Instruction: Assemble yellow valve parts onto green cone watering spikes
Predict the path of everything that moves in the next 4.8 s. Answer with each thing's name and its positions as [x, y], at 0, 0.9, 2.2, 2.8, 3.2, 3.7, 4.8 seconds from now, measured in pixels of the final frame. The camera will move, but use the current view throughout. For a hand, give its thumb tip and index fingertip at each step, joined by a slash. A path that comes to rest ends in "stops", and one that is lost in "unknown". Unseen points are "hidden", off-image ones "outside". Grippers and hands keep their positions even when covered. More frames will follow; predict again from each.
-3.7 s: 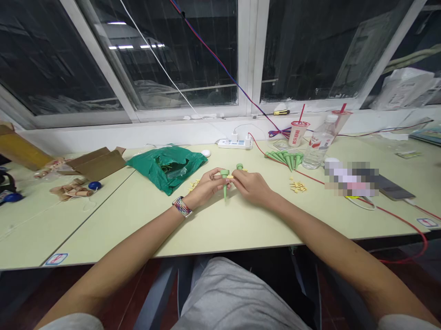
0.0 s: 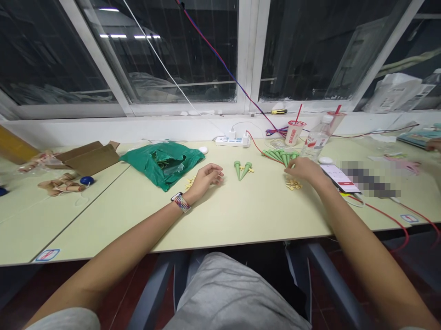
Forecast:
green cone watering spike: [294, 157] [294, 158] [258, 148] [219, 168] [222, 169] [224, 173] [223, 177]
yellow valve body: hidden hidden [214, 171] [225, 169] [228, 169] [229, 172] [228, 174]
left hand: [222, 172]/[221, 171] [200, 178]/[201, 177] [217, 165]/[216, 169] [225, 168]/[223, 171] [224, 169]/[227, 168] [226, 175]/[222, 163] [228, 174]/[226, 166]
right hand: [287, 170]/[288, 171] [283, 174]/[278, 173] [260, 156]/[261, 143] [224, 172]/[226, 168] [230, 170]/[233, 168] [234, 172]/[234, 171] [231, 176]/[230, 176]

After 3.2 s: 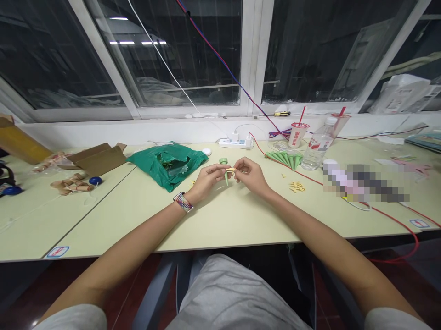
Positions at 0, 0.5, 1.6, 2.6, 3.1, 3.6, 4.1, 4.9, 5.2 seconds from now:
green cone watering spike: [225, 171] [227, 174] [226, 177] [229, 178] [230, 183] [230, 183] [225, 178] stops
yellow valve body: [231, 171] [232, 174] [231, 176] [235, 174] [233, 180] [234, 180] [230, 176] stops
left hand: [227, 170]/[230, 169] [229, 176]/[225, 165] [230, 175]/[229, 168] [228, 176]/[229, 167] [229, 181]/[229, 178] [229, 181]/[229, 178] [230, 176]/[230, 170] [229, 178]/[226, 170] [231, 179]/[227, 172]
right hand: [233, 172]/[236, 169] [237, 174]/[237, 172] [234, 177]/[233, 178] [232, 175]/[236, 174] [230, 182]/[235, 179] [231, 182]/[235, 180] [242, 169]/[245, 171] [288, 177]/[286, 177] [262, 174]/[261, 174]

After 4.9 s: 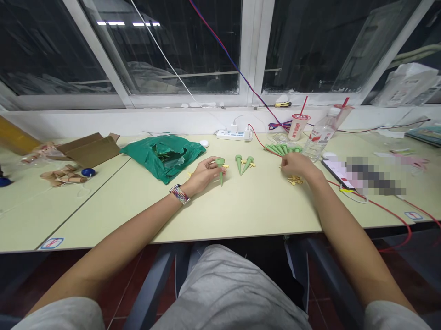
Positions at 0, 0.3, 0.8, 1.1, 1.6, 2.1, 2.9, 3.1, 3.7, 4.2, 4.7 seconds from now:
green cone watering spike: [221, 170] [223, 171] [226, 174] [229, 177] stops
yellow valve body: [225, 167] [227, 168] [230, 172] [233, 174] stops
small yellow valve plug: hidden [259, 165] [236, 171] [237, 173] stops
left hand: [226, 170]/[223, 162] [228, 172]/[225, 164] [231, 175]/[228, 167] [235, 178]/[232, 170] [235, 179]/[234, 174] [235, 178]/[233, 175] [235, 177]/[232, 177] [235, 176]/[232, 177] [236, 180]/[235, 174] stops
right hand: [286, 170]/[284, 170] [259, 167]/[259, 166] [241, 173]/[239, 175] [236, 176]/[236, 175] [239, 173]/[246, 186] [237, 178]/[242, 180] [238, 177]/[245, 185] [237, 179]/[244, 185] [237, 177]/[243, 181] [236, 171]/[241, 183] [237, 176]/[242, 184]

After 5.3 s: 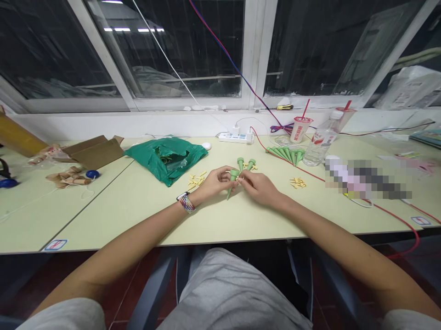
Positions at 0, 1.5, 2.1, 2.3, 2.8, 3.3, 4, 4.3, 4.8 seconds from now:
green cone watering spike: [232, 181] [258, 172] stops
green cone watering spike: [299, 158] [299, 158] [299, 158] [299, 158] [299, 158] [299, 158] [298, 154] [287, 148] [216, 167]
yellow valve body: [238, 179] [262, 174] stops
small yellow valve plug: [240, 179] [264, 175] stops
left hand: [240, 183]/[238, 176] [235, 179]/[236, 182] [235, 179]/[237, 182] [235, 179]/[236, 182] [235, 179]/[237, 182] [235, 180]/[237, 183] [235, 180]/[236, 184] [234, 178]/[236, 180] [222, 159]/[221, 159]
right hand: [239, 179]/[242, 184] [266, 171]/[261, 166] [266, 171]/[261, 167] [267, 171]/[261, 166] [279, 161]/[274, 154] [297, 163]/[295, 162] [300, 164]/[295, 162] [286, 157]/[282, 157] [223, 180]/[219, 181]

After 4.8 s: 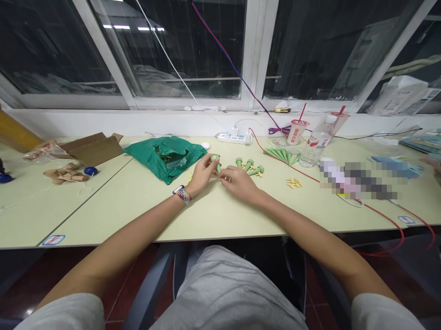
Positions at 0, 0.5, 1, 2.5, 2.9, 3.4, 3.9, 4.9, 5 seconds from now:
green cone watering spike: [217, 166] [183, 157] [193, 160] [210, 161] stops
yellow valve body: hidden [202, 173] [212, 176] [216, 158] stops
left hand: [222, 159]/[220, 159] [179, 142]/[183, 147] [195, 149]/[198, 149] [212, 161]/[207, 154] [213, 162]/[214, 151] [212, 159]/[213, 154] [213, 164]/[213, 156] [215, 164]/[212, 157] [214, 161]/[210, 155]
right hand: [222, 179]/[218, 180] [209, 175]/[199, 174] [215, 176]/[212, 177] [217, 159]/[217, 158] [216, 160]/[216, 159] [218, 159]/[216, 158] [216, 161]/[216, 161] [212, 163]/[219, 161] [214, 159]/[219, 158]

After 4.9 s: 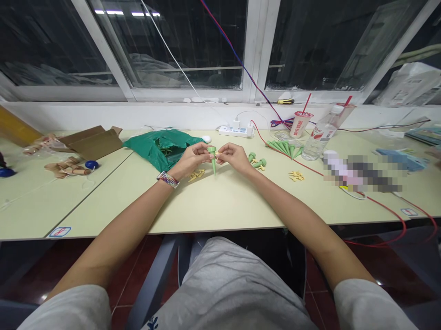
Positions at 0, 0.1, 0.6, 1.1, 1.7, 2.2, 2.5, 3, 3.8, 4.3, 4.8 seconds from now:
green cone watering spike: [214, 158] [213, 155] [214, 155] [215, 157] [215, 157] [215, 156] [216, 156] [215, 158] [220, 163] stops
yellow valve body: [217, 155] [217, 152] [216, 152] [218, 154] [220, 155] [219, 152] [220, 152] [219, 154] [225, 159] stops
small yellow valve plug: hidden hidden hidden hidden hidden hidden [297, 168] [275, 166] [230, 160] stops
left hand: [216, 156]/[213, 150] [214, 153]/[211, 148] [215, 153]/[210, 149] [217, 156]/[211, 151] [217, 155]/[213, 151] [217, 154]/[213, 149] [217, 154]/[214, 149] [217, 155]/[214, 151] [225, 160]/[221, 155] [226, 163]/[224, 158] [226, 163]/[224, 157]
right hand: [213, 155]/[219, 153] [215, 152]/[220, 151] [215, 151]/[219, 151] [216, 153]/[220, 152] [216, 156]/[220, 153] [301, 170]/[299, 170] [301, 167]/[300, 168] [239, 149]/[238, 148] [230, 160]/[236, 162] [231, 162]/[234, 165] [230, 162]/[232, 162]

